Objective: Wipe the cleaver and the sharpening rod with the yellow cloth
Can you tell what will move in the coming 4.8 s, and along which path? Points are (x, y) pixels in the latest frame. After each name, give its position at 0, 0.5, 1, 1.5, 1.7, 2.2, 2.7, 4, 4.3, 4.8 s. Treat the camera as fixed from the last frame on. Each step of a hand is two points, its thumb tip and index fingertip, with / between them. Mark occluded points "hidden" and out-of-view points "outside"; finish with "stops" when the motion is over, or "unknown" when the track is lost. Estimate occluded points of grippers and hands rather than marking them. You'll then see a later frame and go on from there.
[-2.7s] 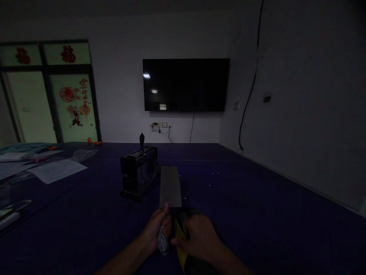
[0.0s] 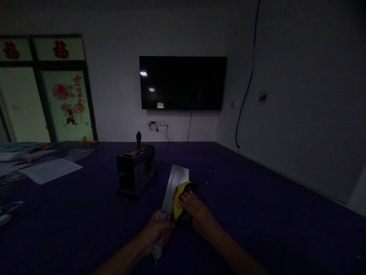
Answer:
steel cleaver: (174, 192) (179, 200) (176, 199) (180, 185) (182, 185) (190, 184) (184, 211) (184, 204) (180, 201) (175, 197)
yellow and grey cloth: (185, 199) (193, 188) (192, 197) (189, 205) (189, 205) (192, 202) (199, 192) (202, 184) (198, 188) (195, 198)
left hand: (176, 225)/(169, 222) (178, 232)/(171, 224) (176, 230)/(170, 224) (176, 232)/(173, 226) (178, 233)/(175, 229) (179, 238)/(172, 231) (179, 242)/(175, 231) (179, 241)/(173, 231) (177, 235)/(170, 228) (175, 228)/(169, 223)
right hand: (196, 219)/(175, 201) (204, 205)/(187, 185) (199, 211)/(180, 194) (192, 228)/(173, 206) (188, 228)/(171, 207) (184, 217)/(175, 197) (191, 202)/(184, 184) (199, 195)/(196, 178) (195, 199)/(190, 182) (190, 208)/(182, 192)

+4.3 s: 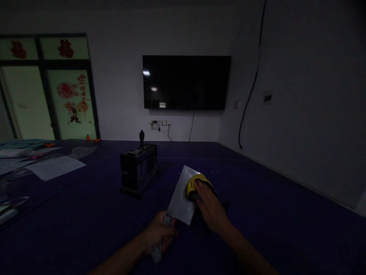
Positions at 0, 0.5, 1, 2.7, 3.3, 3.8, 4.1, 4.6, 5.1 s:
steel cleaver: (183, 201) (178, 197) (178, 188) (179, 186) (189, 191) (193, 192) (198, 194) (197, 193) (191, 194)
yellow and grey cloth: (201, 189) (198, 198) (194, 206) (191, 214) (191, 226) (188, 228) (184, 227) (187, 230) (189, 228)
left hand: (180, 235)/(173, 228) (178, 227)/(171, 222) (176, 226)/(169, 230) (176, 212)/(173, 210) (176, 220)/(175, 216) (175, 221)/(176, 217) (177, 223)/(181, 225) (186, 239)/(183, 234) (192, 246)/(187, 254)
right hand: (197, 200)/(193, 182) (193, 209)/(184, 192) (188, 223)/(175, 204) (199, 195)/(188, 196) (185, 212)/(185, 201) (184, 208)/(181, 212) (185, 209)/(185, 203) (186, 210)/(187, 205) (187, 204)/(188, 203)

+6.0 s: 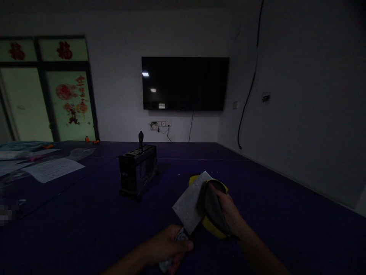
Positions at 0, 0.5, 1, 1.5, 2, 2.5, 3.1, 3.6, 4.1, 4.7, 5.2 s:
steel cleaver: (191, 206) (193, 208) (191, 207) (188, 210) (177, 206) (188, 185) (186, 184) (181, 185) (181, 185) (187, 186) (182, 209)
yellow and grey cloth: (212, 206) (218, 203) (229, 195) (203, 210) (198, 206) (190, 211) (191, 210) (188, 208) (188, 208) (197, 205) (207, 202)
left hand: (194, 246)/(181, 257) (196, 250)/(180, 260) (194, 245)/(181, 260) (197, 251)/(181, 262) (193, 243)/(183, 252) (193, 253)/(190, 233) (192, 248)/(188, 237) (190, 246)/(187, 235) (191, 248)/(187, 230) (191, 258)/(189, 243) (193, 262)/(186, 245)
right hand: (208, 186)/(207, 190) (215, 182)/(214, 186) (229, 184)/(225, 183) (200, 197)/(205, 176) (186, 212)/(181, 191) (177, 241)/(163, 214) (179, 242)/(164, 215) (180, 237)/(165, 213) (180, 237)/(166, 212) (183, 221)/(175, 197) (194, 204)/(190, 181)

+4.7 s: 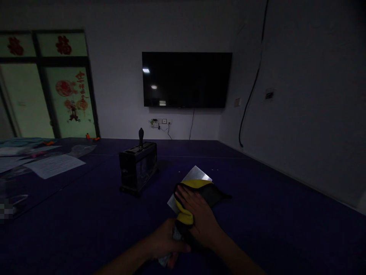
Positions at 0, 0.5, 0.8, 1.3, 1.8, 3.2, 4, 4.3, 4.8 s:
steel cleaver: (188, 183) (181, 205) (185, 205) (183, 200) (179, 198) (184, 187) (182, 205) (185, 205) (186, 202)
yellow and grey cloth: (197, 202) (207, 199) (207, 197) (203, 198) (201, 201) (187, 211) (201, 200) (207, 196) (208, 196)
left hand: (190, 254)/(189, 239) (193, 258)/(185, 241) (193, 258)/(185, 242) (192, 253)/(184, 238) (189, 244)/(181, 232) (187, 246)/(188, 226) (192, 258)/(184, 241) (191, 258)/(185, 243) (191, 255)/(184, 240)
right hand: (183, 218)/(175, 194) (194, 201)/(190, 178) (197, 195)/(197, 175) (198, 195)/(198, 176) (196, 201)/(192, 181) (183, 237)/(166, 212) (194, 205)/(189, 181) (199, 197)/(197, 176) (203, 194)/(203, 174)

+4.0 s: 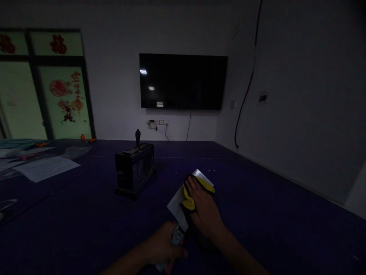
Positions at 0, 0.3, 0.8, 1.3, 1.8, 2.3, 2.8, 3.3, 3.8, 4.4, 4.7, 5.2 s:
steel cleaver: (179, 206) (182, 206) (183, 204) (181, 202) (179, 199) (167, 183) (179, 184) (185, 179) (187, 181) (181, 179) (183, 179) (182, 194)
yellow and grey cloth: (198, 202) (204, 197) (205, 197) (203, 198) (202, 199) (202, 201) (209, 198) (183, 204) (184, 207) (184, 205) (185, 206) (198, 201)
left hand: (189, 260)/(181, 244) (188, 261)/(182, 245) (187, 257)/(181, 242) (188, 251)/(180, 237) (186, 243)/(179, 235) (167, 206)/(171, 207) (171, 210)/(165, 203) (173, 215)/(171, 207) (172, 219)/(174, 211) (171, 215)/(170, 207) (168, 215)/(170, 208) (167, 222)/(171, 210)
right hand: (191, 206)/(186, 183) (196, 198)/(194, 177) (200, 195)/(199, 176) (201, 196)/(199, 176) (200, 199)/(197, 178) (200, 197)/(198, 179) (206, 193)/(207, 179) (187, 219)/(171, 199) (187, 228)/(166, 205) (189, 227)/(168, 202) (192, 226)/(170, 201) (195, 205)/(188, 183)

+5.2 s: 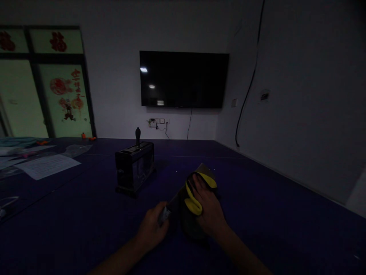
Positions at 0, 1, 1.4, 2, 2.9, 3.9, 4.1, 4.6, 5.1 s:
steel cleaver: (182, 192) (174, 180) (163, 173) (164, 174) (151, 110) (144, 126) (143, 128) (141, 130) (144, 133)
yellow and grey cloth: (197, 200) (200, 203) (193, 219) (181, 243) (179, 243) (178, 242) (178, 241) (175, 240) (174, 237)
left hand: (167, 220)/(171, 208) (166, 207)/(163, 201) (162, 201)/(157, 198) (163, 202)/(157, 199) (137, 108)/(133, 101) (140, 111)/(140, 114) (140, 112)/(139, 115) (143, 115)/(142, 119) (146, 119)/(148, 124)
right hand: (195, 203)/(188, 182) (201, 194)/(200, 175) unknown

